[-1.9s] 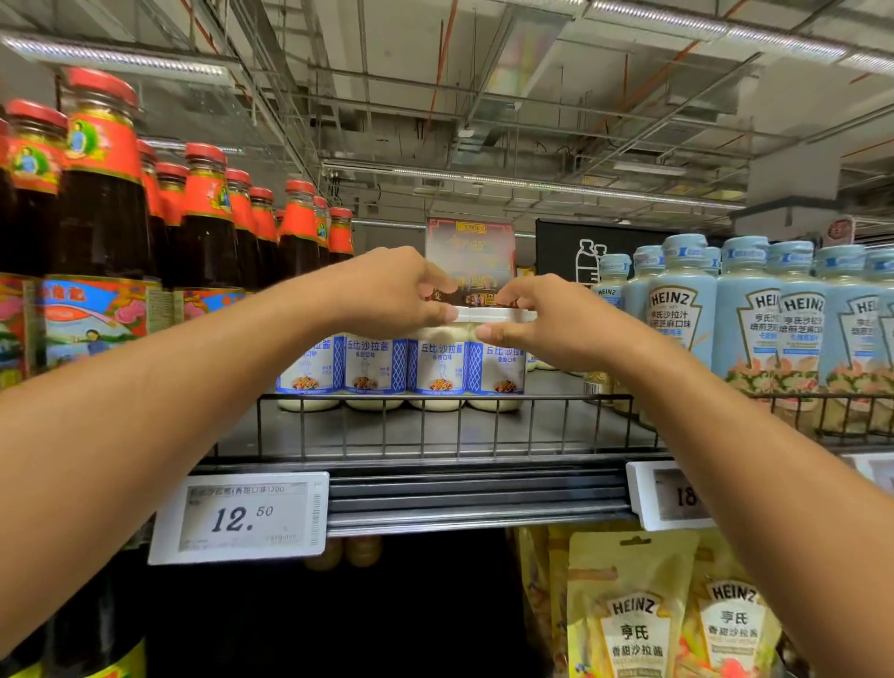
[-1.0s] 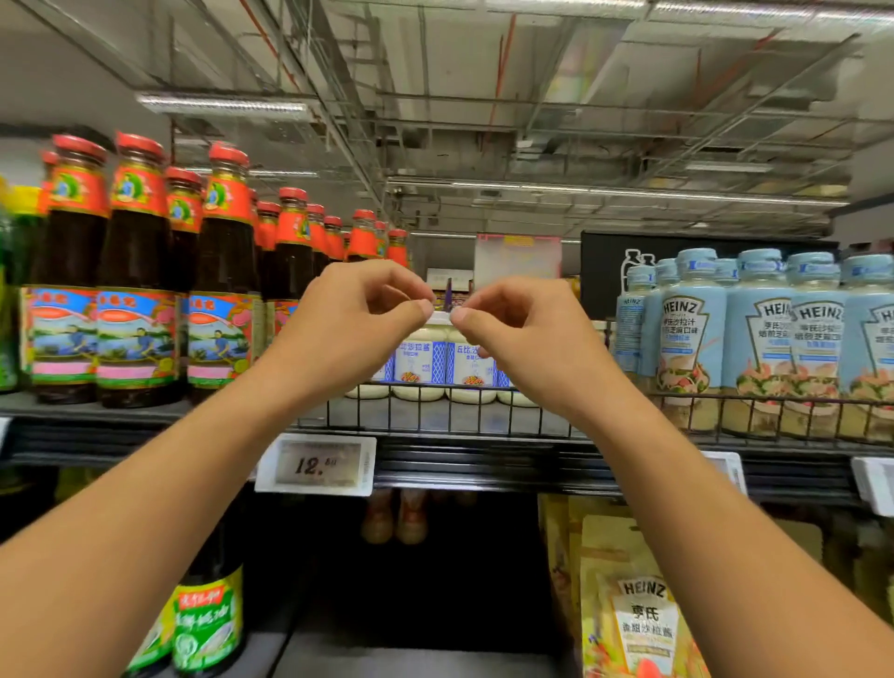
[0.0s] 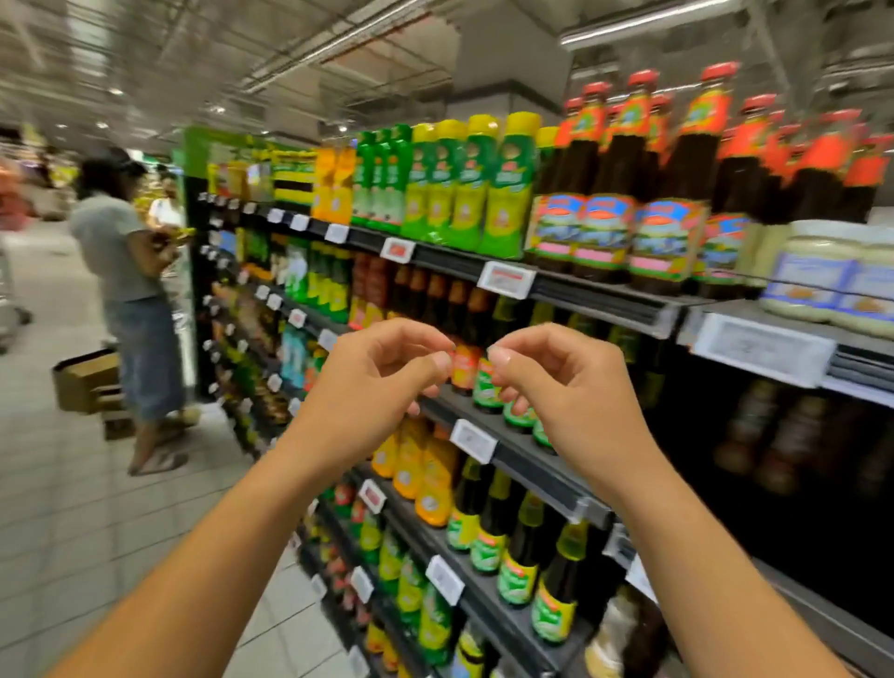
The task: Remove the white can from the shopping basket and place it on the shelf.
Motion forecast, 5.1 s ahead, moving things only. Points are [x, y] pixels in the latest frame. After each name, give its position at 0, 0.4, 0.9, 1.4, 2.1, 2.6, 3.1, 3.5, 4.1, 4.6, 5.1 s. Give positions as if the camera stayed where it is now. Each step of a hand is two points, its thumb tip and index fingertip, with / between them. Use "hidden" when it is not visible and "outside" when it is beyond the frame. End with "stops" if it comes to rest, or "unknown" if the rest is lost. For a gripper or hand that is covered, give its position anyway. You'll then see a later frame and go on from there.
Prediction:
white mayonnaise jar with blue label: hidden hidden outside outside outside outside outside outside outside outside [248, 648]
left hand: [444, 355]/[452, 352] [227, 425]/[233, 420] [187, 550]/[194, 543] outside outside outside outside outside outside outside [224, 660]/[232, 649]
right hand: [488, 351]/[488, 364] [268, 406]/[262, 415] [232, 535]/[227, 541] outside outside outside outside outside outside outside [266, 654]/[263, 648]

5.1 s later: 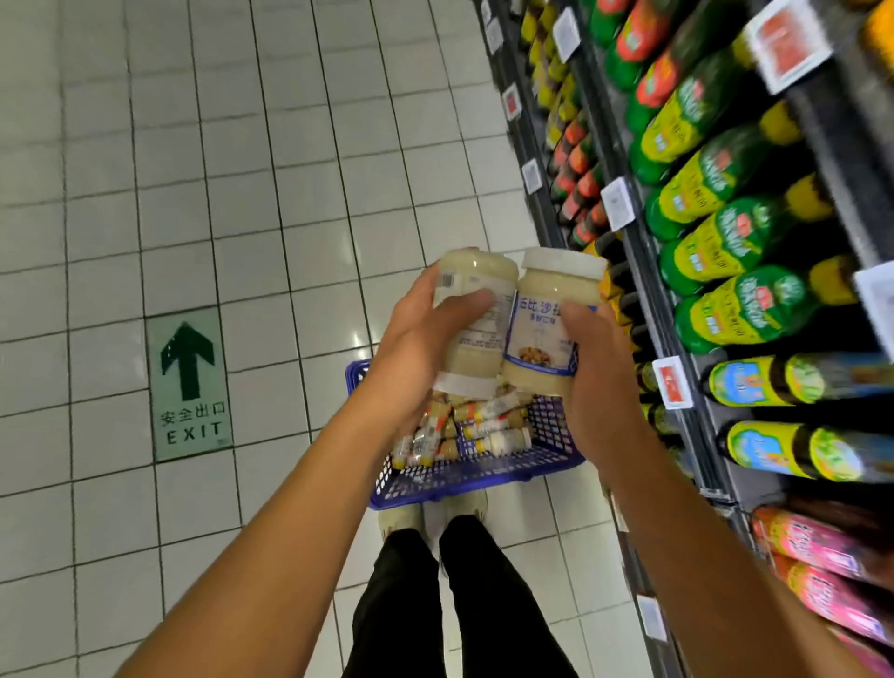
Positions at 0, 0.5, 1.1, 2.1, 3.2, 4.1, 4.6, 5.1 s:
white mayonnaise jar with blue label: [472, 322] outside hidden hidden hidden hidden hidden hidden

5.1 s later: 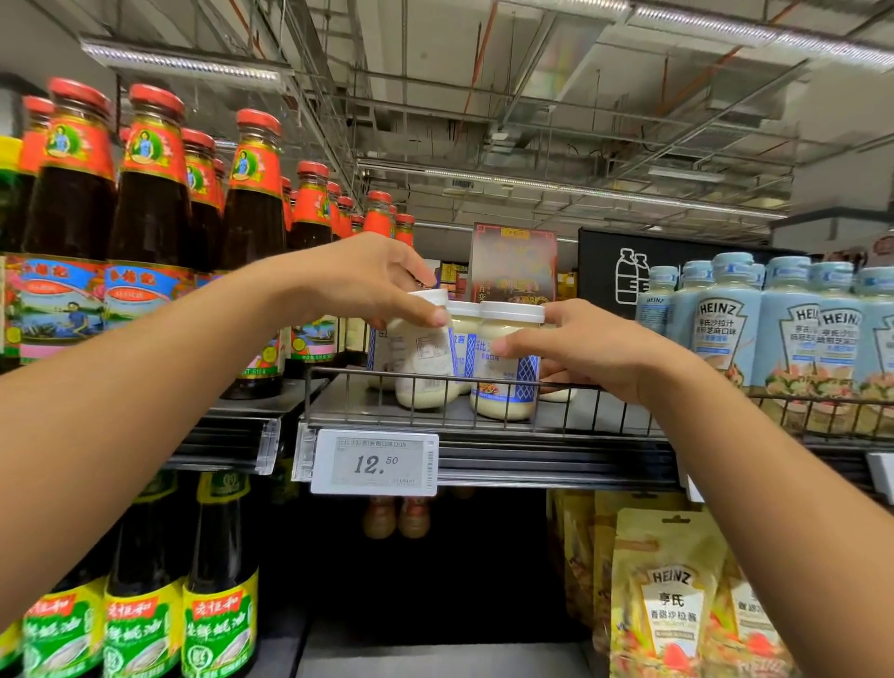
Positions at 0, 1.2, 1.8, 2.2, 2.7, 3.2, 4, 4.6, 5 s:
white mayonnaise jar with blue label: [423, 352] [423, 353] [396, 350] [385, 350] [383, 349] [384, 350] [392, 353] stops
white mayonnaise jar with blue label: [507, 361] [498, 359] [461, 355] [451, 353] stops
left hand: [457, 316]/[441, 287] [451, 330]/[442, 305] [391, 325]/[423, 298] [387, 327]/[411, 293] [383, 328]/[413, 295] [381, 323]/[408, 287] [383, 311]/[384, 267] [306, 322]/[309, 300] outside
right hand: [487, 347]/[492, 341] [491, 351]/[498, 337] [459, 352]/[480, 327] [445, 350]/[468, 332] [444, 345]/[476, 344] [444, 344]/[471, 337] [463, 295]/[476, 280] [404, 331]/[408, 329] [74, 475]/[86, 475]

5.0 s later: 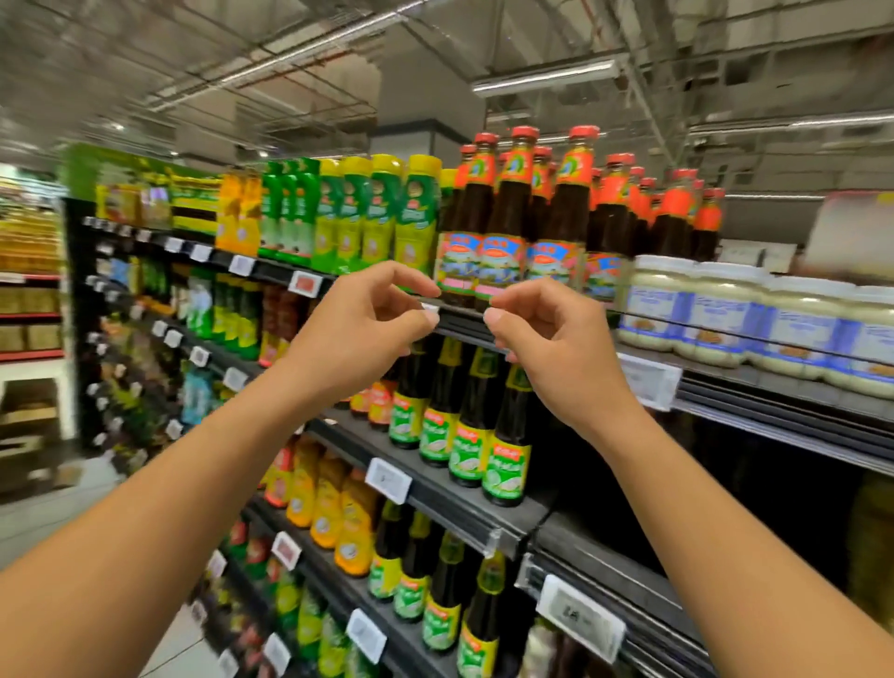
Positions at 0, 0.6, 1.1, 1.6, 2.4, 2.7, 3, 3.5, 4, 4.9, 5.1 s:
left hand: [433, 311]/[437, 300] [110, 425]/[113, 410] [56, 617]/[64, 597] outside outside outside outside outside outside outside outside
right hand: [486, 310]/[491, 309] [145, 412]/[142, 412] [95, 587]/[90, 589] outside outside outside outside outside outside outside outside

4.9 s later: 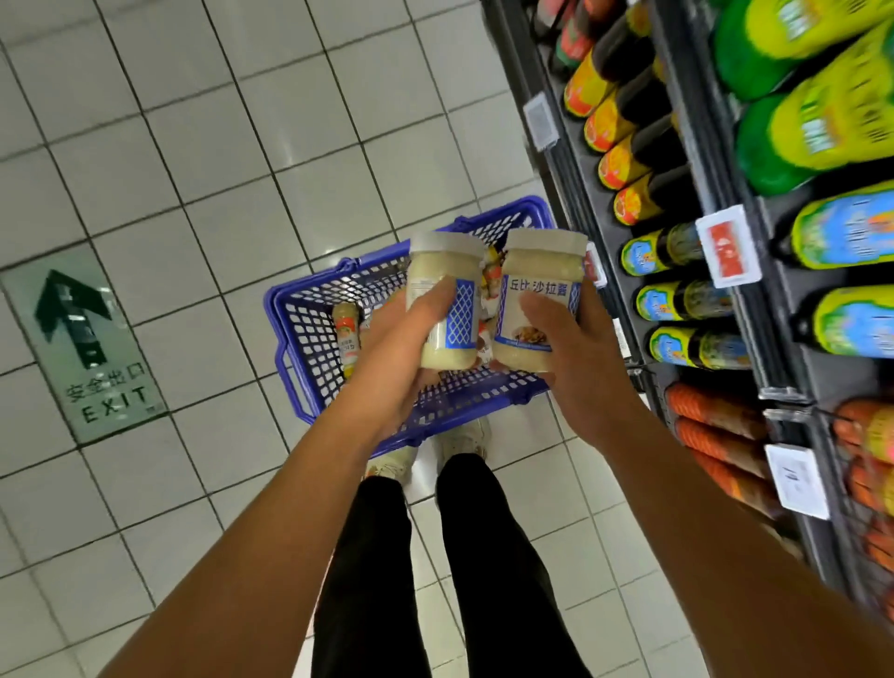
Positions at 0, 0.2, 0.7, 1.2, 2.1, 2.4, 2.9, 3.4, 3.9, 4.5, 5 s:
white mayonnaise jar with blue label: [446, 301] [470, 274] hidden hidden hidden hidden hidden hidden hidden hidden hidden
white mayonnaise jar with blue label: [539, 301] [608, 289] hidden hidden hidden hidden hidden hidden hidden hidden hidden
left hand: [455, 287]/[467, 301] [488, 255]/[502, 261] unknown
right hand: [521, 298]/[522, 265] [606, 272]/[567, 250] unknown

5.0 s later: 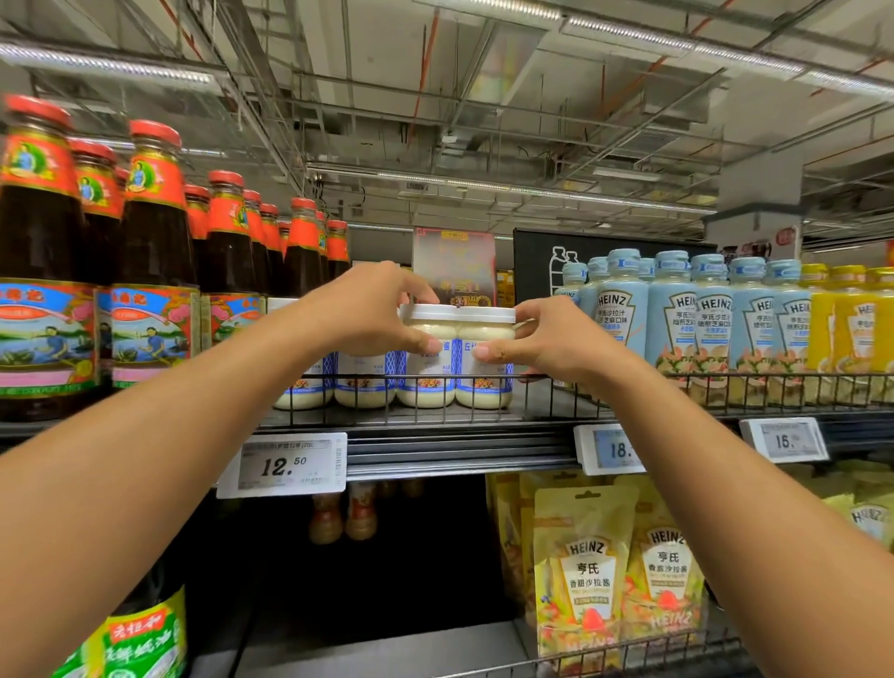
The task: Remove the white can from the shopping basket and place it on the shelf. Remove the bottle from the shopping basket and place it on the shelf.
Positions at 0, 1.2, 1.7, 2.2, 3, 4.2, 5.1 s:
white mayonnaise jar with blue label: [427, 356] [443, 373] [443, 373] [443, 373] hidden hidden hidden
white mayonnaise jar with blue label: [485, 358] [505, 376] [505, 376] [505, 376] hidden hidden hidden
left hand: [444, 349]/[440, 307] [414, 284]/[412, 282] [353, 313]/[365, 314] [158, 518]/[166, 500] unknown
right hand: [470, 351]/[485, 336] [475, 294]/[480, 292] [425, 307]/[428, 310] [247, 493]/[247, 501] unknown

